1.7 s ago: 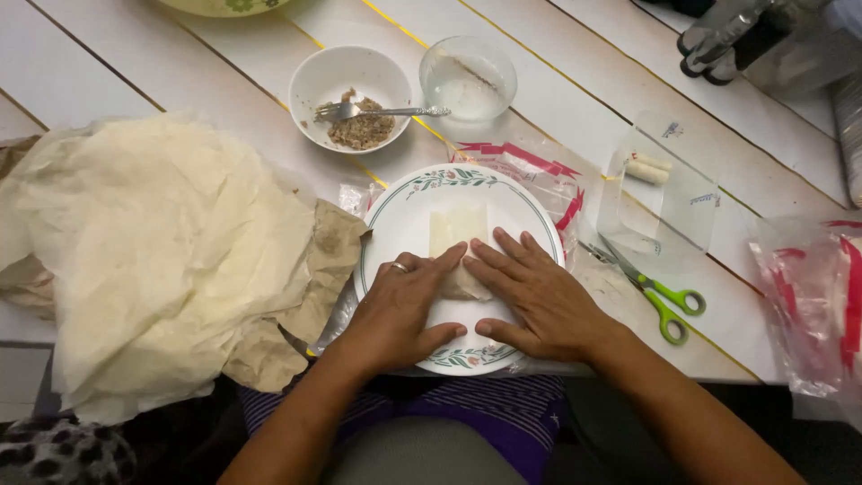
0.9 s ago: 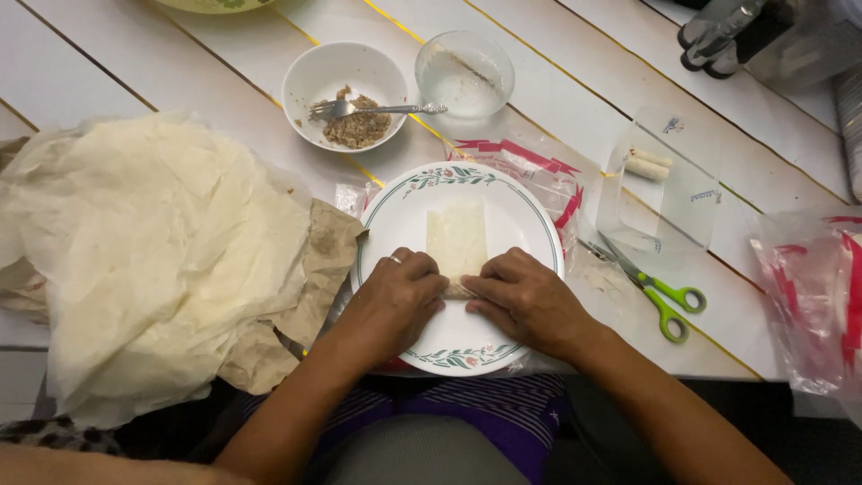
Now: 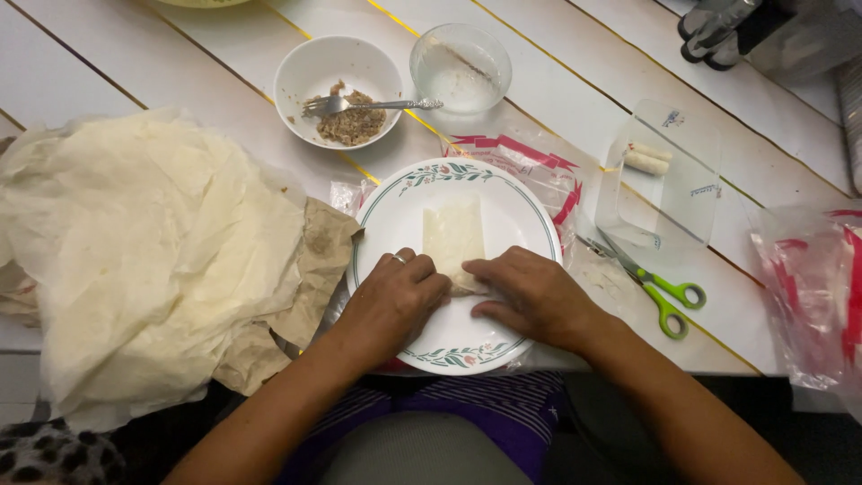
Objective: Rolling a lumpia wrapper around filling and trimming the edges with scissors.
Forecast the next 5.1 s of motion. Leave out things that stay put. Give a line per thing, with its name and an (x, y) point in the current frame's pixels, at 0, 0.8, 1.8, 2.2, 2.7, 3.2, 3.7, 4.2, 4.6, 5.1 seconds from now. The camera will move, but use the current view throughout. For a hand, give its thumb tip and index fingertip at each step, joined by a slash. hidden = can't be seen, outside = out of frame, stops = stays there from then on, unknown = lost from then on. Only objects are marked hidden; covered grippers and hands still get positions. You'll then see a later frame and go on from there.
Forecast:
left hand: (443, 290)/(446, 284) (444, 291)/(448, 282) (441, 292)/(450, 258) (438, 282)/(444, 276) (438, 279)/(443, 275) (436, 278)/(442, 272) (413, 289)/(424, 246) (422, 278)/(425, 272) (422, 285)/(430, 271) (426, 284)/(434, 268)
right hand: (475, 305)/(469, 271) (475, 293)/(469, 284) (479, 282)/(474, 277) (478, 279)/(471, 265) (490, 272)/(480, 267) (485, 280)/(477, 270) (476, 280)/(468, 271) stops

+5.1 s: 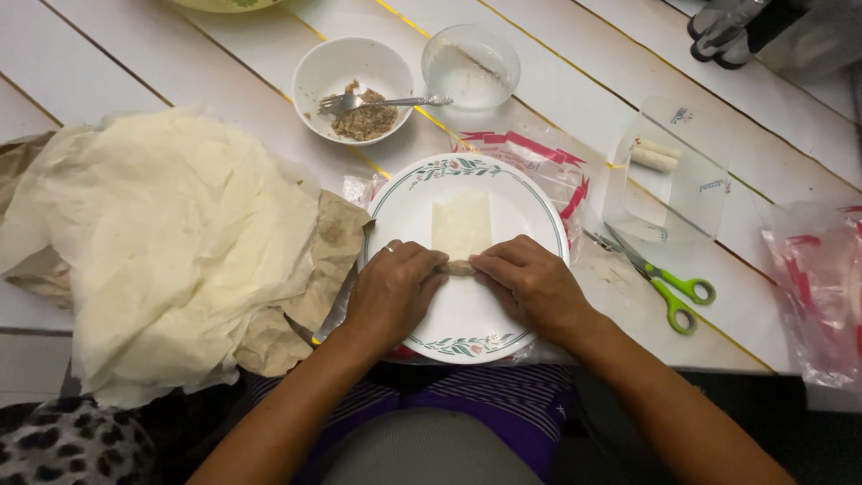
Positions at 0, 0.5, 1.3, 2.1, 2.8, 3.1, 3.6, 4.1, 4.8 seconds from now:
left hand: (434, 274)/(442, 258) (445, 274)/(450, 263) (449, 270)/(455, 262) (450, 264)/(457, 260) (449, 266)/(455, 258) (447, 271)/(454, 249) (445, 264)/(447, 263) (452, 267)/(461, 259) (455, 263)/(471, 245)

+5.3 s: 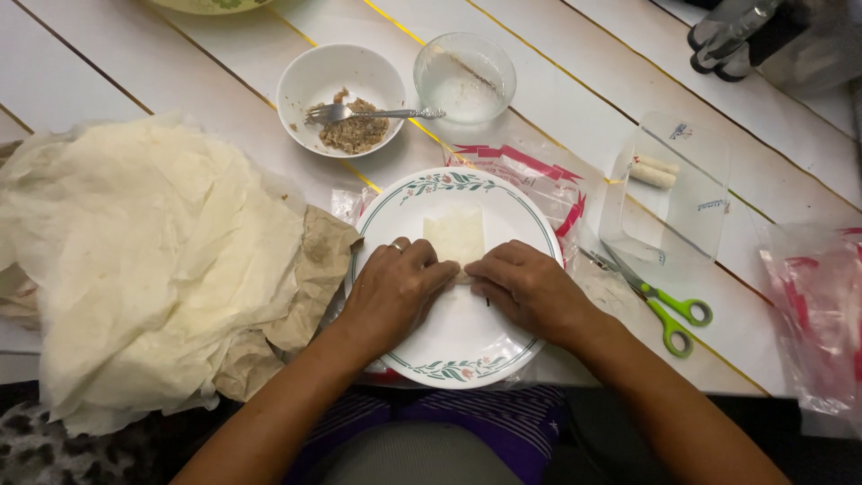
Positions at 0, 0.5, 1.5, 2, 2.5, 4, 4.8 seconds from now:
left hand: (446, 274)/(454, 269) (447, 272)/(453, 267) (444, 272)/(450, 264) (438, 277)/(444, 248) (435, 269)/(442, 261) (438, 263)/(451, 258) (443, 267)/(452, 259)
right hand: (475, 282)/(469, 272) (481, 286)/(475, 265) (475, 273)/(470, 264) (467, 268)/(461, 264) (468, 260)/(462, 257) (474, 267)/(467, 258) (478, 265)/(475, 252)

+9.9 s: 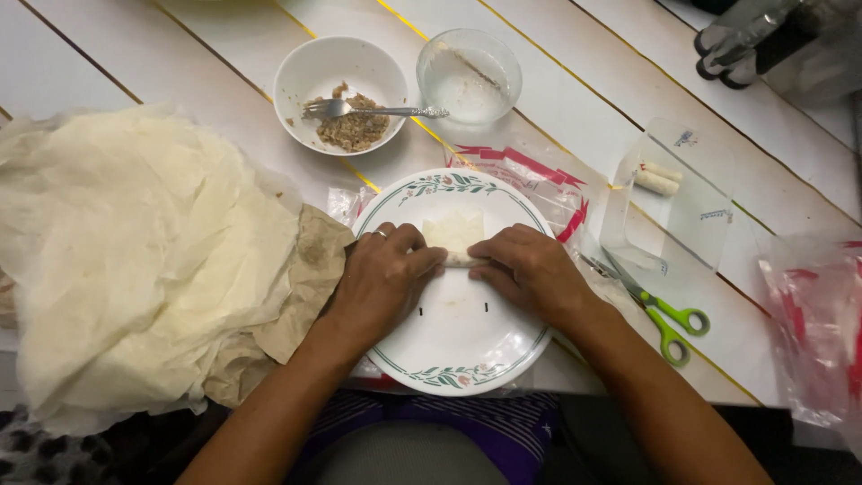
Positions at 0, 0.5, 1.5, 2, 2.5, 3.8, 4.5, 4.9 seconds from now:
right hand: (473, 266)/(471, 251) (483, 263)/(474, 254) (473, 257)/(466, 251) (471, 256)/(467, 248) (484, 259)/(476, 250) (473, 253)/(472, 235) (484, 249)/(478, 233) (483, 243)/(476, 235)

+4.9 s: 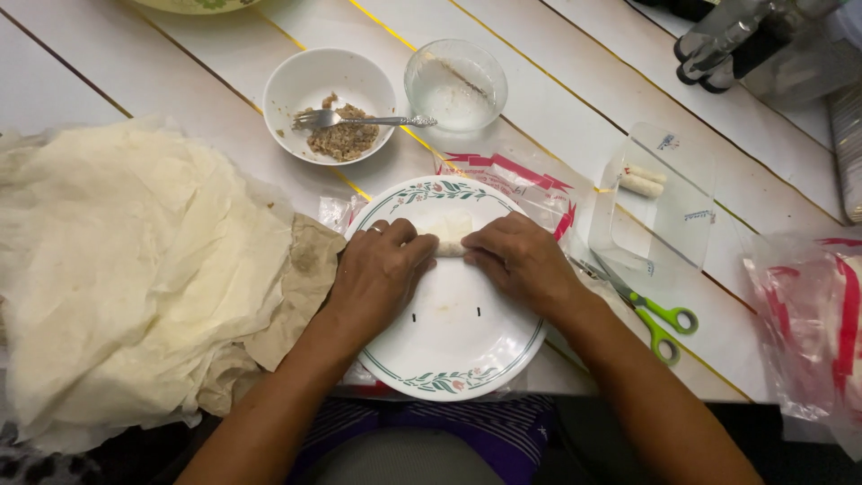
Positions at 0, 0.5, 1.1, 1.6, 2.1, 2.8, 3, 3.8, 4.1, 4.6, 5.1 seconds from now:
lumpia wrapper with meat filling: (451, 242) (449, 241) (456, 239) (452, 234) (446, 226) (443, 220) (442, 224) (438, 240) (434, 234) (452, 245) (434, 252)
left hand: (423, 255)/(432, 245) (422, 245)/(427, 243) (432, 237)/(439, 233) (432, 235)/(440, 231) (432, 235)/(437, 221) (430, 224)/(429, 219) (430, 225)/(429, 228) (421, 242)/(429, 238) (424, 242)/(429, 219) (448, 265)/(449, 231) (453, 273)/(455, 251)
right hand: (472, 249)/(466, 241) (466, 249)/(462, 240) (471, 253)/(463, 226) (468, 235)/(461, 229) (460, 231)/(458, 224) (450, 230)/(451, 214) (449, 231)/(452, 217) (445, 247)/(443, 229) (444, 243)/(442, 230) (464, 252)/(451, 255) (453, 263)/(442, 253)

